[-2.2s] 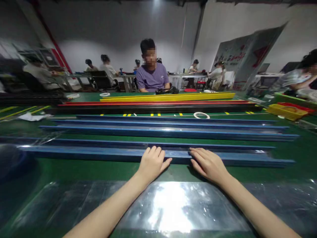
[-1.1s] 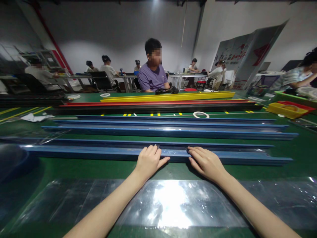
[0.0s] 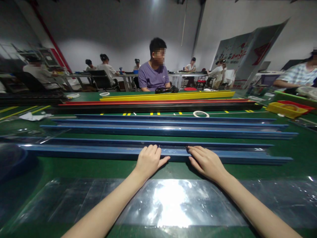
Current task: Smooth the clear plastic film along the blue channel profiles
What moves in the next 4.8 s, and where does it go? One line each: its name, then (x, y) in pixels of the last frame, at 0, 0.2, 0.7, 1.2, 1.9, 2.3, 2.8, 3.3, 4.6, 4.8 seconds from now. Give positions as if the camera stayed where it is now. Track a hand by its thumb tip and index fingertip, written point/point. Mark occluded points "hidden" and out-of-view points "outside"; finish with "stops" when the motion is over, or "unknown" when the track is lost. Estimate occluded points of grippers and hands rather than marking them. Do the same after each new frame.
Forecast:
long blue channel profile with clear film: (168, 151) (168, 152) (167, 151) (166, 151) (167, 152) (166, 152) (167, 151) (167, 152) (176, 151) (178, 151)
right hand: (191, 158)/(188, 152) (190, 158)/(187, 152) (185, 159)/(180, 151) (175, 159)/(173, 152) (175, 160)/(172, 153) (175, 160)/(173, 154) (175, 159)/(175, 155) (176, 159)/(177, 155) (203, 148)/(207, 154) (210, 147)/(214, 153)

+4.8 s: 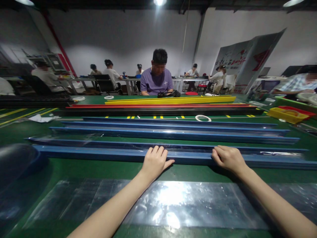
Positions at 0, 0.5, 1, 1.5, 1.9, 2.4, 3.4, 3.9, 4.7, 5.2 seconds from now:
right hand: (213, 151)/(217, 156) (212, 151)/(216, 157) (208, 153)/(213, 156) (192, 155)/(191, 154) (193, 158)/(189, 154) (192, 159)/(188, 154) (190, 161)/(186, 155) stops

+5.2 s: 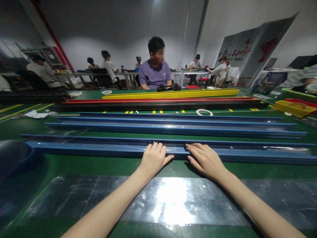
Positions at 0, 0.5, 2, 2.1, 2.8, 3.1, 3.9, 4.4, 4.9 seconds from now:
long blue channel profile with clear film: (182, 150) (182, 150) (182, 150) (182, 150) (181, 149) (182, 150) (185, 150) (192, 151) (193, 152)
left hand: (173, 156)/(163, 153) (173, 156)/(163, 153) (172, 156)/(162, 152) (172, 155)/(162, 153) (169, 155)/(162, 151) (159, 155)/(161, 150) (160, 157)/(156, 152) (170, 159)/(164, 154) (170, 158)/(163, 155)
right hand: (189, 157)/(185, 149) (188, 158)/(184, 148) (186, 155)/(190, 156) (186, 154)/(191, 156) (174, 154)/(178, 152) (167, 146)/(170, 149) (177, 144)/(182, 149) (198, 146)/(202, 153) (204, 141)/(206, 152)

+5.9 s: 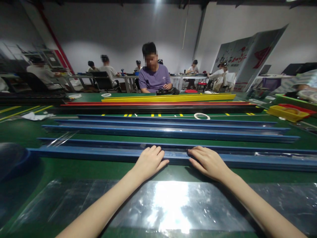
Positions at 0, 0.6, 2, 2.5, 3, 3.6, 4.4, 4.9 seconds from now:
long blue channel profile with clear film: (190, 155) (190, 155) (189, 155) (189, 155) (189, 154) (195, 157) (198, 158) (198, 159)
left hand: (168, 161)/(161, 158) (158, 160)/(155, 155) (158, 160)/(153, 157) (158, 159)/(154, 156) (160, 160)/(154, 156) (165, 165)/(157, 159) stops
right hand: (191, 159)/(188, 155) (191, 156)/(190, 155) (184, 153)/(185, 156) (172, 148)/(176, 154) (174, 148)/(177, 153) (200, 152)/(203, 159) (208, 150)/(207, 159) (208, 155)/(202, 156)

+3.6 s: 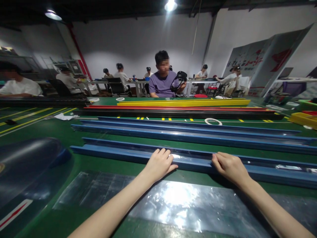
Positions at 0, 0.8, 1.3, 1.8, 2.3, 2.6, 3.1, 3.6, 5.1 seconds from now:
left hand: (177, 167)/(169, 161) (176, 166)/(168, 162) (176, 166)/(168, 162) (176, 165)/(169, 163) (176, 165)/(169, 162) (177, 166)/(170, 160) (171, 157)/(162, 157) (162, 161)/(156, 159) (162, 161)/(154, 161)
right hand: (212, 156)/(216, 165) (220, 155)/(220, 164) (221, 160)/(214, 161) (215, 164)/(210, 161) (207, 163)/(202, 159) (195, 166)/(191, 160) (191, 166)/(190, 163) (183, 156)/(189, 163) (193, 148)/(194, 158)

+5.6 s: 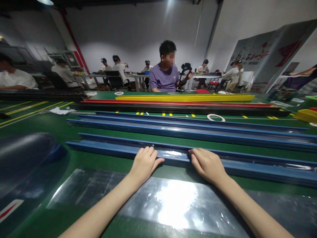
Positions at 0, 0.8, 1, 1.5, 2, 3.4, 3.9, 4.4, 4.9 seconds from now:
right hand: (193, 155)/(190, 157) (187, 162)/(187, 160) (186, 162)/(187, 160) (187, 162)/(187, 160) (189, 160)/(190, 162) (181, 156)/(180, 157) (175, 164)/(172, 158) (174, 163)/(172, 158) (172, 164)/(170, 157)

